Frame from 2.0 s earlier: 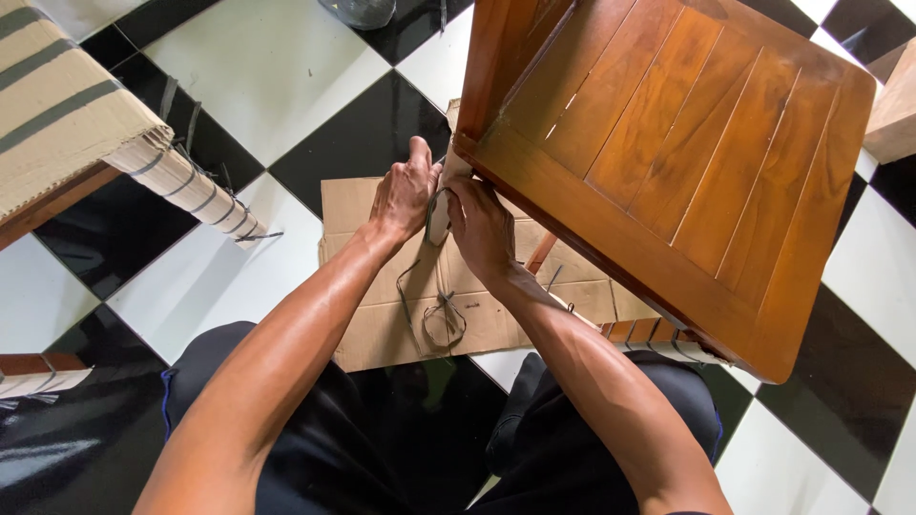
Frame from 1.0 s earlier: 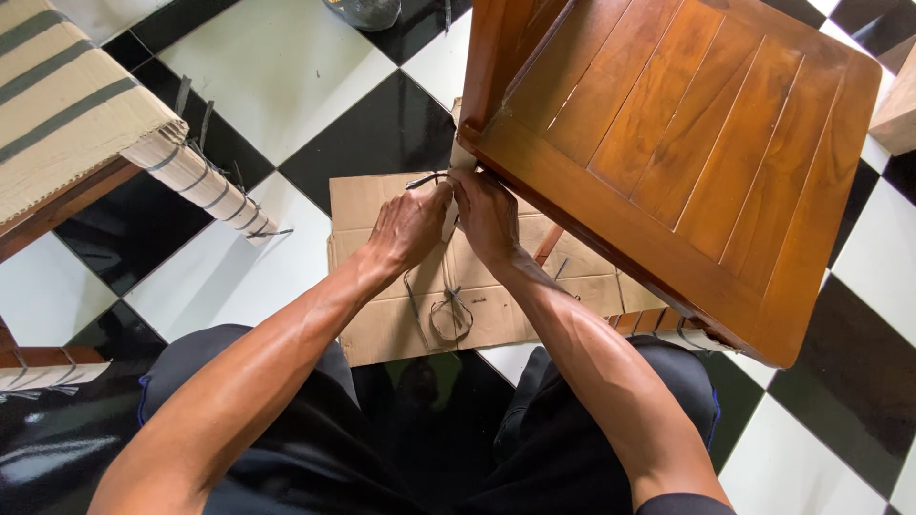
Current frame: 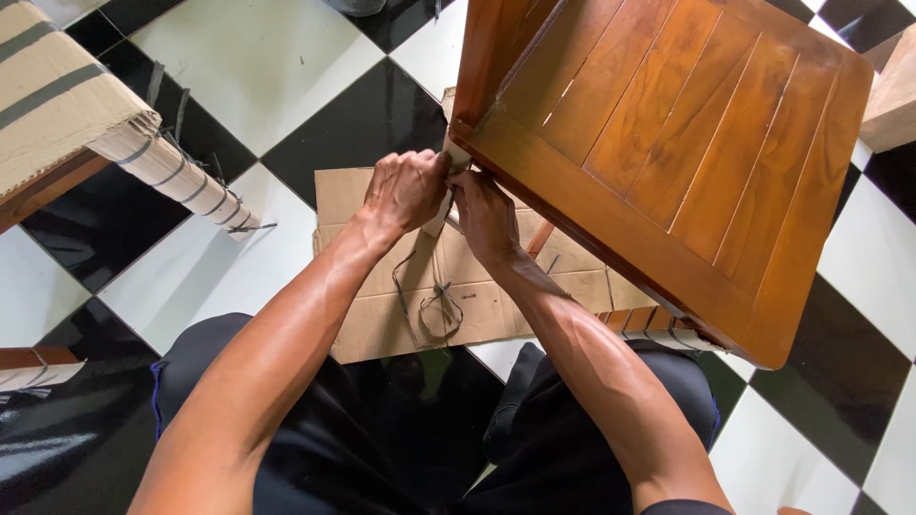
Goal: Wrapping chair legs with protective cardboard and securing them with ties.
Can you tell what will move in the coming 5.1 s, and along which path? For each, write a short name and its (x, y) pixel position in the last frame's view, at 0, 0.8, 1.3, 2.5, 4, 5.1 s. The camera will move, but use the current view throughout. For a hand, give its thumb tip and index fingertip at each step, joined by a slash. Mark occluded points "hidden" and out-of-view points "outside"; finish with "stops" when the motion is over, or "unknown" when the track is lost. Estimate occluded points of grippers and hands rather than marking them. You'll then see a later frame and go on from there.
left hand: (442, 173)/(434, 175) (442, 160)/(437, 171) (419, 140)/(419, 143) (427, 134)/(424, 137) (448, 179)/(453, 183) (450, 172)/(443, 177)
right hand: (452, 187)/(454, 179) (456, 193)/(457, 186) (473, 198)/(474, 193) (475, 179)/(467, 182) (451, 191)/(440, 196) (453, 174)/(448, 181)

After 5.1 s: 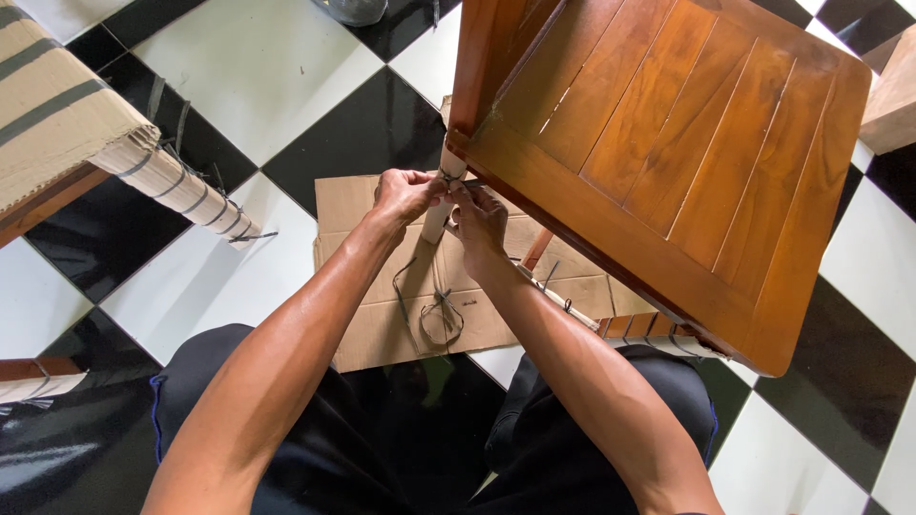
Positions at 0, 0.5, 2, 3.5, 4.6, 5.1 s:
black plastic tie string: (441, 315) (441, 315) (441, 315) (468, 304) (421, 162) (437, 146)
left hand: (450, 182)/(444, 187) (442, 185)/(436, 180) (432, 175)/(425, 160) (365, 242)/(365, 235) (424, 171)/(433, 165) (421, 170)/(433, 131)
right hand: (454, 184)/(448, 191) (459, 182)/(458, 193) (478, 215)/(480, 229) (468, 269)/(464, 274) (470, 193)/(461, 185) (475, 189)/(466, 185)

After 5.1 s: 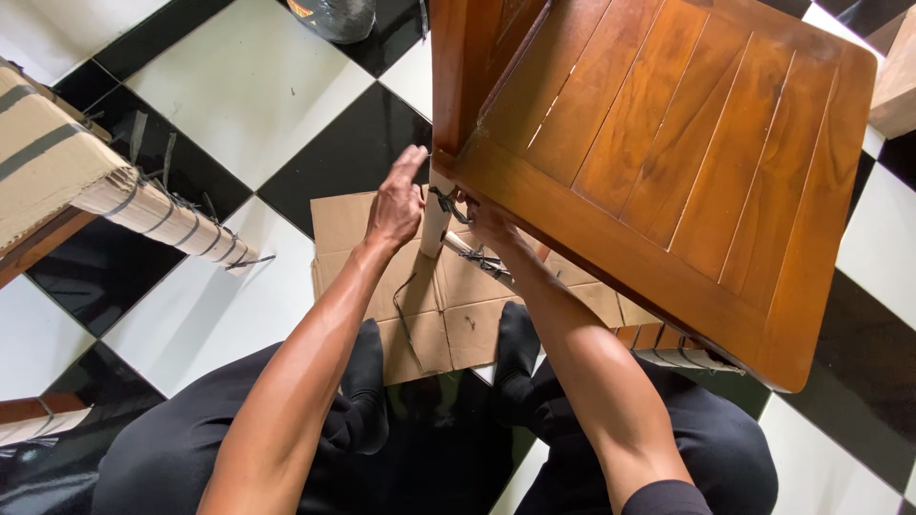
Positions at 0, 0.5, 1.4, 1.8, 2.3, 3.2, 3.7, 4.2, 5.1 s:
black plastic tie string: (426, 160) (413, 166) (416, 219) (415, 238) (416, 234) (427, 230) (414, 243) (426, 231) (429, 210)
left hand: (411, 186)/(421, 146) (426, 165)/(423, 168) (414, 214)/(416, 212) (415, 227)/(414, 225) (411, 227)/(423, 231) (418, 232)/(421, 234) (424, 243)/(420, 244) (416, 236)/(420, 239) (409, 211)/(420, 215)
right hand: (471, 200)/(461, 197) (469, 194)/(462, 197) (459, 235)/(453, 231) (441, 250)/(435, 240) (426, 256)/(418, 249) (456, 244)/(456, 238) (421, 223)/(421, 226) (439, 233)/(438, 227) (447, 224)/(445, 221)

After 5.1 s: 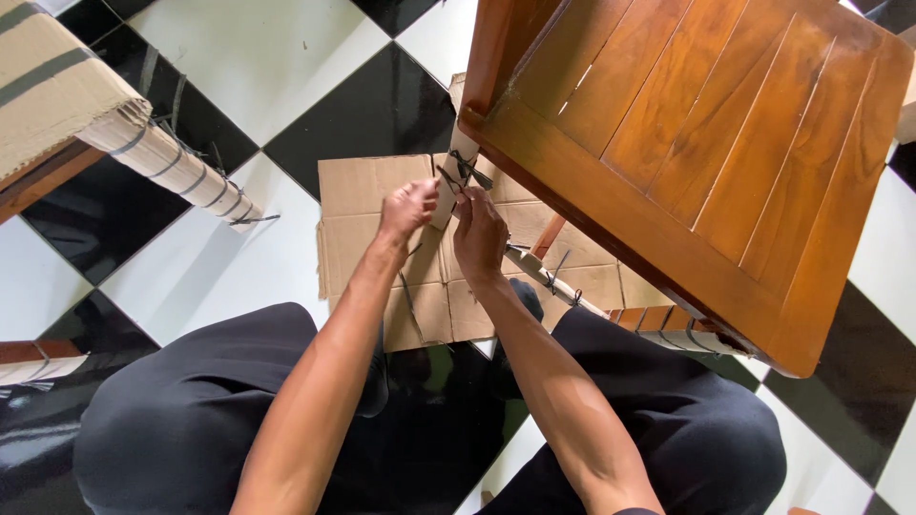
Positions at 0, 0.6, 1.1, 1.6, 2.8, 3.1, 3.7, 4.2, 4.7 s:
black plastic tie string: (449, 182) (451, 190) (442, 184) (447, 190) (447, 191) (447, 185) (449, 199) (443, 207) (459, 205)
left hand: (428, 181)/(439, 187) (445, 187)/(443, 196) (447, 196)/(446, 186) (438, 180)/(427, 197) (418, 173)/(414, 184) (398, 165)/(390, 157) (442, 183)/(438, 190) (443, 187)/(445, 199) (451, 201)/(451, 198)
right hand: (467, 196)/(465, 193) (460, 193)/(462, 188) (455, 196)/(451, 192) (463, 196)/(463, 194) (473, 198)/(466, 199) (473, 193)/(466, 197) (473, 196)/(465, 202) (450, 211)/(442, 213) (468, 213)/(481, 206)

